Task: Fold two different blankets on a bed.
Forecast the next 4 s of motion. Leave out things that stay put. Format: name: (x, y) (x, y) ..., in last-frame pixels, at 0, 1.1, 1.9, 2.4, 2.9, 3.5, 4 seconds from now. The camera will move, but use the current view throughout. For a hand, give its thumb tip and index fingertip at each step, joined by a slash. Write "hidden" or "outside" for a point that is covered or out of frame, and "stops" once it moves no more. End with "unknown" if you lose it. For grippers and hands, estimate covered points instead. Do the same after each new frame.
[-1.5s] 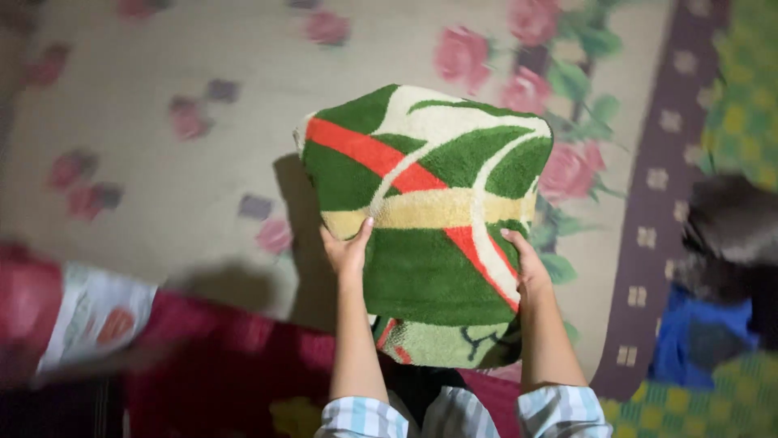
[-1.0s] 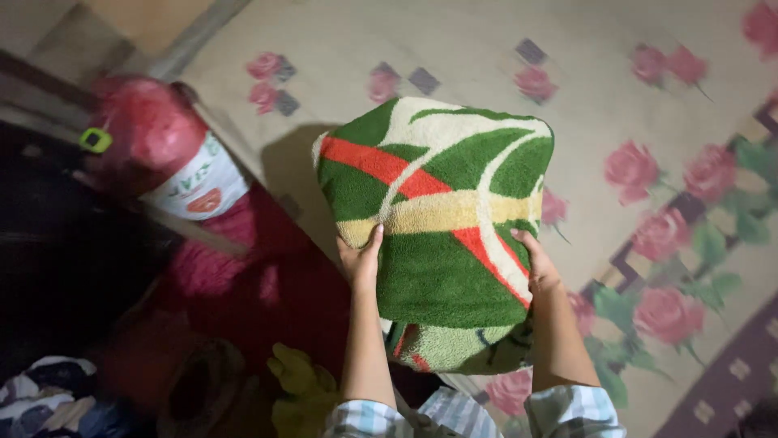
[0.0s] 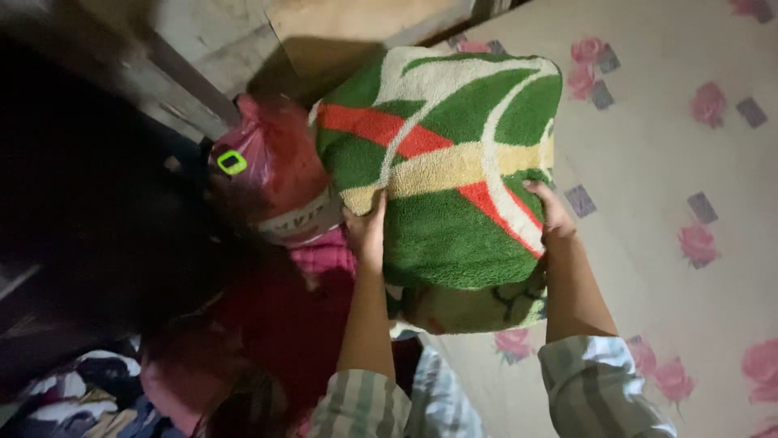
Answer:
green patterned blanket: (445, 183) (417, 120) (416, 121) (402, 162) stops
left hand: (382, 193)/(356, 191) (411, 129)/(373, 101) (402, 136)/(369, 107) (381, 107)/(372, 97) (434, 131)/(441, 101) outside outside
right hand: (525, 187)/(532, 181) (490, 101)/(500, 97) (447, 110)/(457, 94) (474, 101)/(465, 108) (594, 179)/(577, 148) outside outside

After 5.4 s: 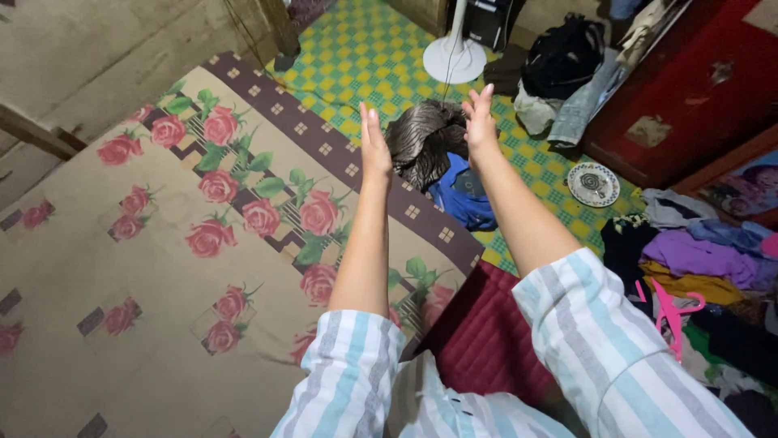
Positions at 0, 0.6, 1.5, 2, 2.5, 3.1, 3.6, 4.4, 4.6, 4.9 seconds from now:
dark zebra-striped blanket: (425, 139) (425, 139) (425, 139) (425, 139) (425, 139) (414, 109) (407, 85) (381, 81) (371, 86) (373, 103)
left hand: (370, 110)/(361, 99) (379, 84)/(367, 83) (385, 83)/(374, 89) (379, 114)/(371, 119) (377, 126)/(371, 132) (383, 122)/(374, 123) (405, 104)/(380, 95) (331, 72)/(323, 62) (305, 79)/(296, 69) (294, 94)/(285, 84)
right hand: (490, 85)/(473, 87) (477, 60)/(463, 70) (457, 76)/(449, 92) (436, 111)/(433, 123) (425, 126)/(425, 134) (406, 128)/(405, 122) (405, 89)/(404, 82) (374, 48)/(370, 42) (375, 75)/(370, 59) (355, 93)/(353, 76)

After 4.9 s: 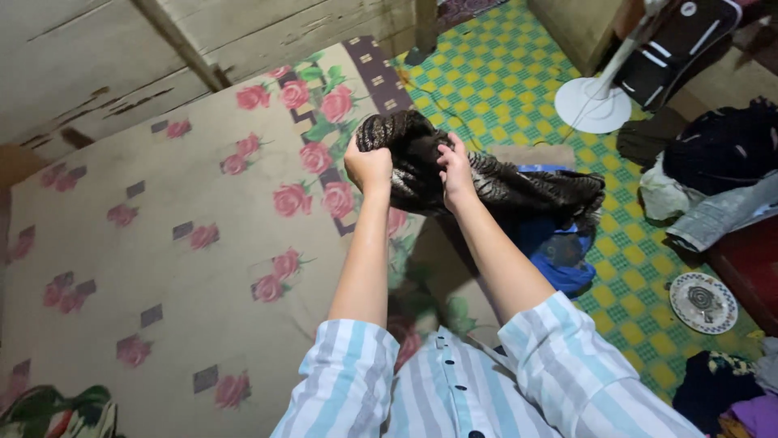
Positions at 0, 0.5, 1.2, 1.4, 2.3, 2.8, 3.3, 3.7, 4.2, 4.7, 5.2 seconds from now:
dark zebra-striped blanket: (456, 176) (418, 165) (394, 232) (400, 238) (429, 242) (436, 242) (434, 240) (429, 245) (432, 251) stops
left hand: (373, 145)/(369, 132) (253, 114)/(230, 79) (255, 193)/(253, 170) (262, 224)/(266, 189) (353, 234)/(340, 196) (357, 212)/(357, 191) (354, 219)/(353, 207) (331, 198)/(325, 183) (358, 224)/(356, 210) (358, 227)/(358, 212) (365, 236)/(368, 220)
right hand: (442, 157)/(449, 134) (388, 193)/(406, 156) (359, 200)/(354, 156) (363, 223)/(333, 198) (392, 159)/(389, 171) (391, 174)/(385, 184) (403, 183)/(394, 188) (387, 184)/(366, 176) (380, 186)/(382, 187) (377, 192)/(386, 204) (377, 192)/(374, 194)

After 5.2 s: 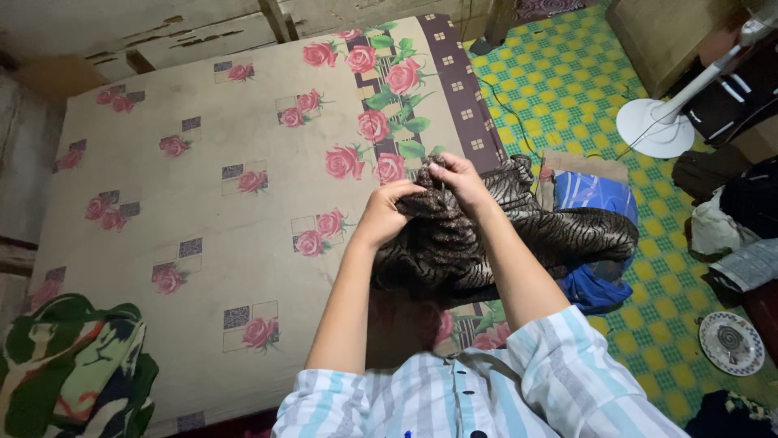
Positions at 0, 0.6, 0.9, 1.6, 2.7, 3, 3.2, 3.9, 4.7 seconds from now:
dark zebra-striped blanket: (459, 241) (456, 244) (462, 246) (441, 220) (485, 187) (476, 211) (469, 231) (491, 186) (457, 213)
left hand: (420, 209)/(427, 194) (425, 181)/(423, 163) (427, 196)/(426, 192) (388, 152)/(383, 143) (382, 197)/(387, 179) (398, 164)/(405, 147) (434, 143)/(432, 128) (418, 191)/(422, 178) (441, 137)/(460, 126)
right hand: (430, 168)/(426, 170) (425, 173)/(423, 177) (426, 186)/(425, 190) (452, 166)/(453, 157) (548, 103)/(565, 83) (476, 145)/(482, 116) (434, 181)/(442, 131) (530, 125)/(542, 109) (449, 165)/(457, 130)

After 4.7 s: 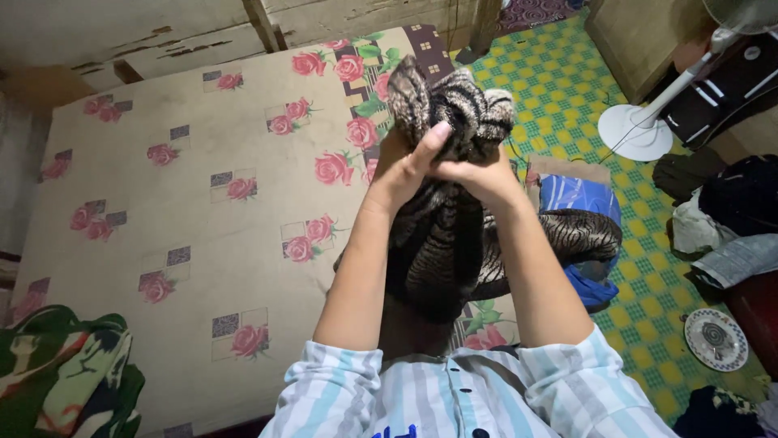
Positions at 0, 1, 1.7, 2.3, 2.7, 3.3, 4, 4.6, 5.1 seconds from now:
dark zebra-striped blanket: (447, 213) (457, 201) (440, 211) (434, 228) (441, 245) (439, 247) (428, 257) (426, 256) (425, 250)
left hand: (431, 138)/(450, 128) (371, 157)/(376, 134) (338, 111)/(344, 103) (342, 105)/(377, 96) (393, 151)/(427, 135) (401, 186)/(420, 164) (344, 193)/(375, 171) (333, 188)/(359, 165) (320, 187)/(346, 164)
right hand: (439, 165)/(446, 131) (508, 119)/(501, 125) (473, 168)/(467, 155) (438, 218)/(425, 179) (435, 220)/(422, 202) (439, 202)/(435, 199) (429, 260)/(418, 263) (424, 279)/(409, 269) (435, 237)/(435, 232)

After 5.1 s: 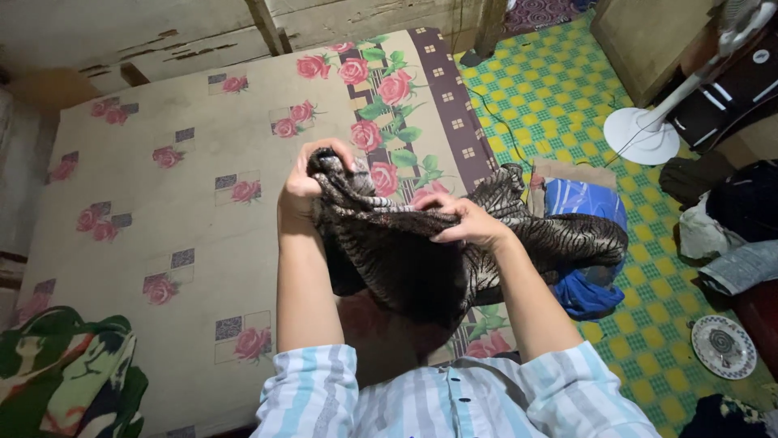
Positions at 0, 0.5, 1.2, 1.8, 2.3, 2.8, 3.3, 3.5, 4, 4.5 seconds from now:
dark zebra-striped blanket: (425, 253) (425, 259) (423, 261) (440, 260) (442, 261) (428, 251) (433, 260) (430, 264) (427, 259) (434, 258)
left hand: (320, 191)/(346, 168) (328, 193)/(348, 171) (343, 226)/(376, 209) (414, 222)/(412, 181) (391, 220)/(397, 199) (360, 207)/(381, 168) (381, 243)/(407, 215) (377, 254)/(412, 230) (354, 253)/(378, 214) (393, 234)/(399, 212)
right hand: (435, 240)/(435, 234) (418, 274)/(402, 268) (419, 235)/(408, 217) (419, 198)/(429, 186) (420, 214)/(428, 193) (411, 268)/(407, 266) (452, 214)/(418, 181) (429, 233)/(407, 213) (439, 217)/(438, 201) (417, 230)/(416, 190)

